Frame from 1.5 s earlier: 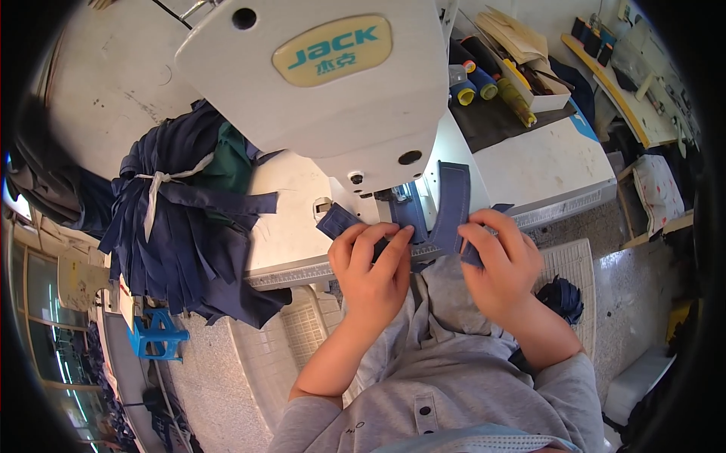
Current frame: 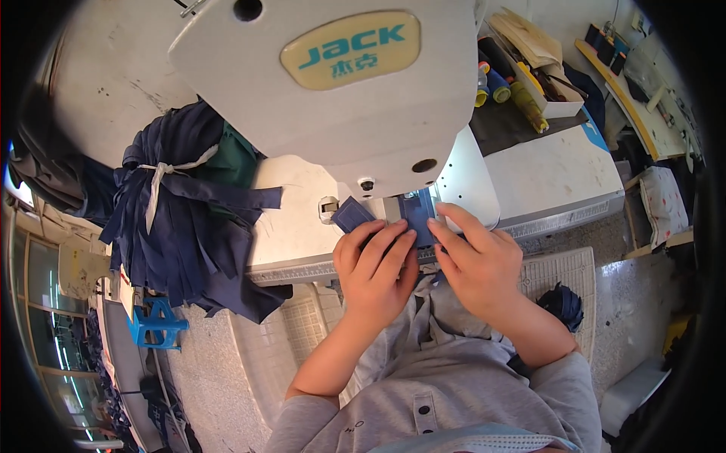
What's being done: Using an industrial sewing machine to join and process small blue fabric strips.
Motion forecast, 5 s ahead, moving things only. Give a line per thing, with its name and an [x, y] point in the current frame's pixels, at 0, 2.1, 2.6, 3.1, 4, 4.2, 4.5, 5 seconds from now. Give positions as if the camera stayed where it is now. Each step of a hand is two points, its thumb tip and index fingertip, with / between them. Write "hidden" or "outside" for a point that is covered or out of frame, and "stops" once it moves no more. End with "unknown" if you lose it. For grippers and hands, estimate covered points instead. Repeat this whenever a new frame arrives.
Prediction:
blue fabric strip: hidden hidden hidden [449, 259] [468, 243] [470, 239] stops
right hand: [440, 248]/[435, 225] [440, 248]/[434, 224] [440, 248]/[434, 223] [436, 267]/[447, 253] [464, 262]/[461, 250] [462, 258]/[460, 246] [464, 254]/[462, 241] [458, 257]/[457, 243]

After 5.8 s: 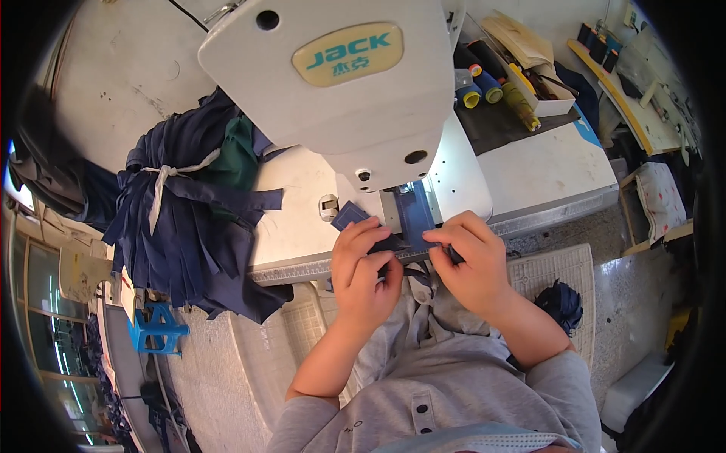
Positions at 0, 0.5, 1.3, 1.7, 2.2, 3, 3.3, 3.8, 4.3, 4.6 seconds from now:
blue fabric strip: hidden hidden hidden hidden hidden [434, 258] [451, 258] [480, 228] [466, 213] [462, 209]
left hand: [384, 252]/[390, 254] [401, 243]/[406, 226] [399, 239]/[405, 224] unknown
right hand: [436, 245]/[430, 235] [428, 241]/[426, 223] [425, 239]/[426, 214] [427, 238]/[425, 213] [427, 237]/[425, 212] [418, 276]/[438, 259] [429, 265]/[442, 256] [482, 249]/[479, 227] [471, 247]/[468, 221] [468, 244]/[464, 219]

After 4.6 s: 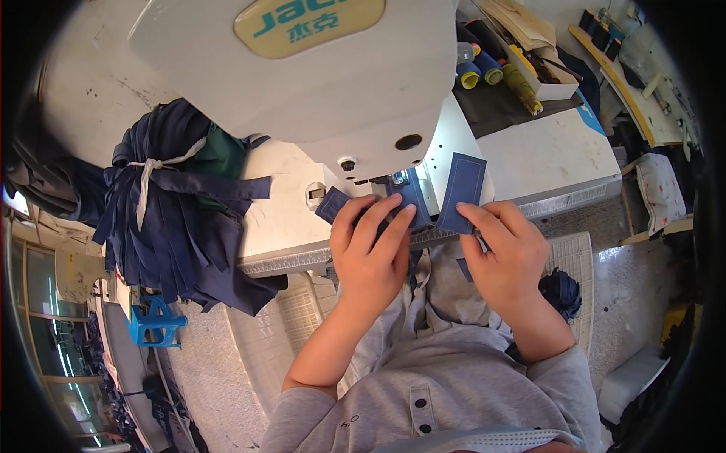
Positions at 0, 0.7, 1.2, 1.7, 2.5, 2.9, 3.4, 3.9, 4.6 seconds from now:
bunch of blue fabric strips: [332, 205] [321, 226] [337, 200] stops
blue fabric strip: [414, 204] [386, 197] hidden hidden hidden hidden hidden hidden hidden
blue fabric strip: [461, 197] [439, 201] [409, 203] [407, 205] [408, 203] [408, 202] [409, 203] [412, 204] [412, 212]
left hand: [399, 229]/[409, 207] [395, 232]/[401, 223] [400, 236]/[400, 222] [392, 231]/[395, 222] [392, 229]/[394, 215] [393, 230]/[395, 216] [392, 230]/[395, 216] [397, 232]/[396, 218] [397, 241]/[406, 222]
right hand: [467, 235]/[463, 208] [450, 239]/[445, 215] [423, 236]/[418, 205] [427, 235]/[422, 200] [426, 229]/[420, 194] [428, 229]/[421, 193] [430, 228]/[421, 193] [428, 233]/[427, 204] [415, 276]/[435, 261]

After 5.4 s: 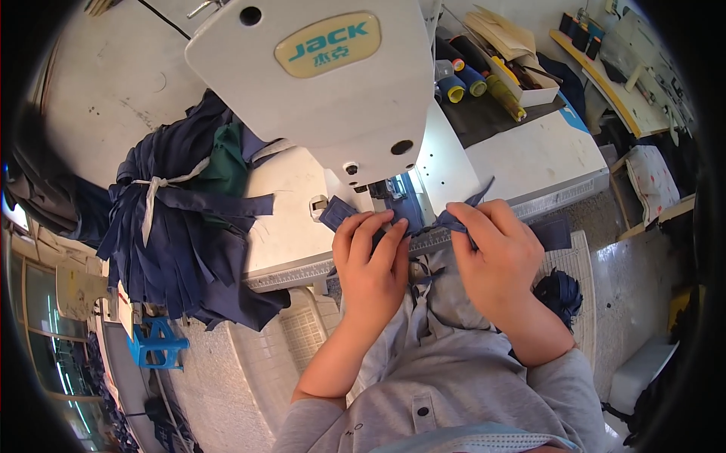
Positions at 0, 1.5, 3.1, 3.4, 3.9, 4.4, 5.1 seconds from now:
blue fabric strip: [407, 213] [366, 205] hidden hidden hidden hidden hidden
blue fabric strip: [463, 212] [419, 204] [402, 210] stops
left hand: [398, 239]/[402, 223] [381, 240]/[386, 234] [392, 235]/[394, 219] unknown
right hand: [459, 235]/[454, 209] [431, 238]/[429, 225] [421, 235]/[417, 211] stops

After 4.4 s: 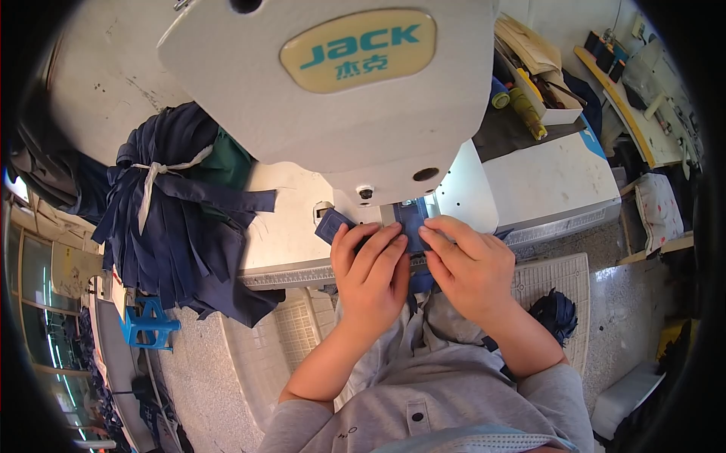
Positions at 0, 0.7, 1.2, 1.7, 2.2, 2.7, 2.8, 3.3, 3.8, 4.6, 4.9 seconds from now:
bunch of blue fabric strips: [334, 227] [334, 227] [334, 225] [336, 228] [337, 227] [334, 225] [333, 225] [331, 224] [325, 241] [348, 217] [347, 217]
blue fabric strip: [412, 226] [413, 228] [416, 232] [417, 238] [417, 238] [418, 229] [417, 226] [413, 221] [374, 224] hidden hidden
blue fabric strip: hidden hidden hidden [439, 282] [454, 278] [468, 215] [466, 219] [460, 216] [431, 226] [411, 227] [410, 226]
right hand: [430, 254]/[427, 231] [430, 255]/[427, 233] [425, 273]/[439, 253] [414, 292]/[432, 272] [445, 284]/[449, 266] [464, 256]/[464, 240] [465, 253]/[466, 236] [462, 254]/[462, 237] [443, 261]/[439, 245] [424, 258]/[424, 233] [422, 257]/[423, 231]

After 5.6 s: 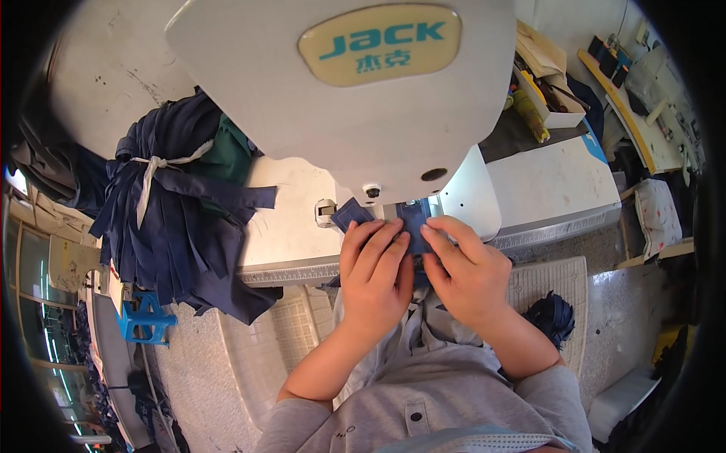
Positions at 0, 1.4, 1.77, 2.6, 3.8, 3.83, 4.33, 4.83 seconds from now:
blue fabric strip: hidden hidden [436, 283] [471, 248] [459, 218] [459, 218] [414, 227] [413, 225]
right hand: [429, 256]/[427, 231] [431, 276]/[442, 252] [415, 290]/[434, 275] [474, 262]/[469, 250] [461, 257]/[463, 236] [461, 257]/[462, 235] [427, 259]/[421, 238] [430, 252]/[429, 222]

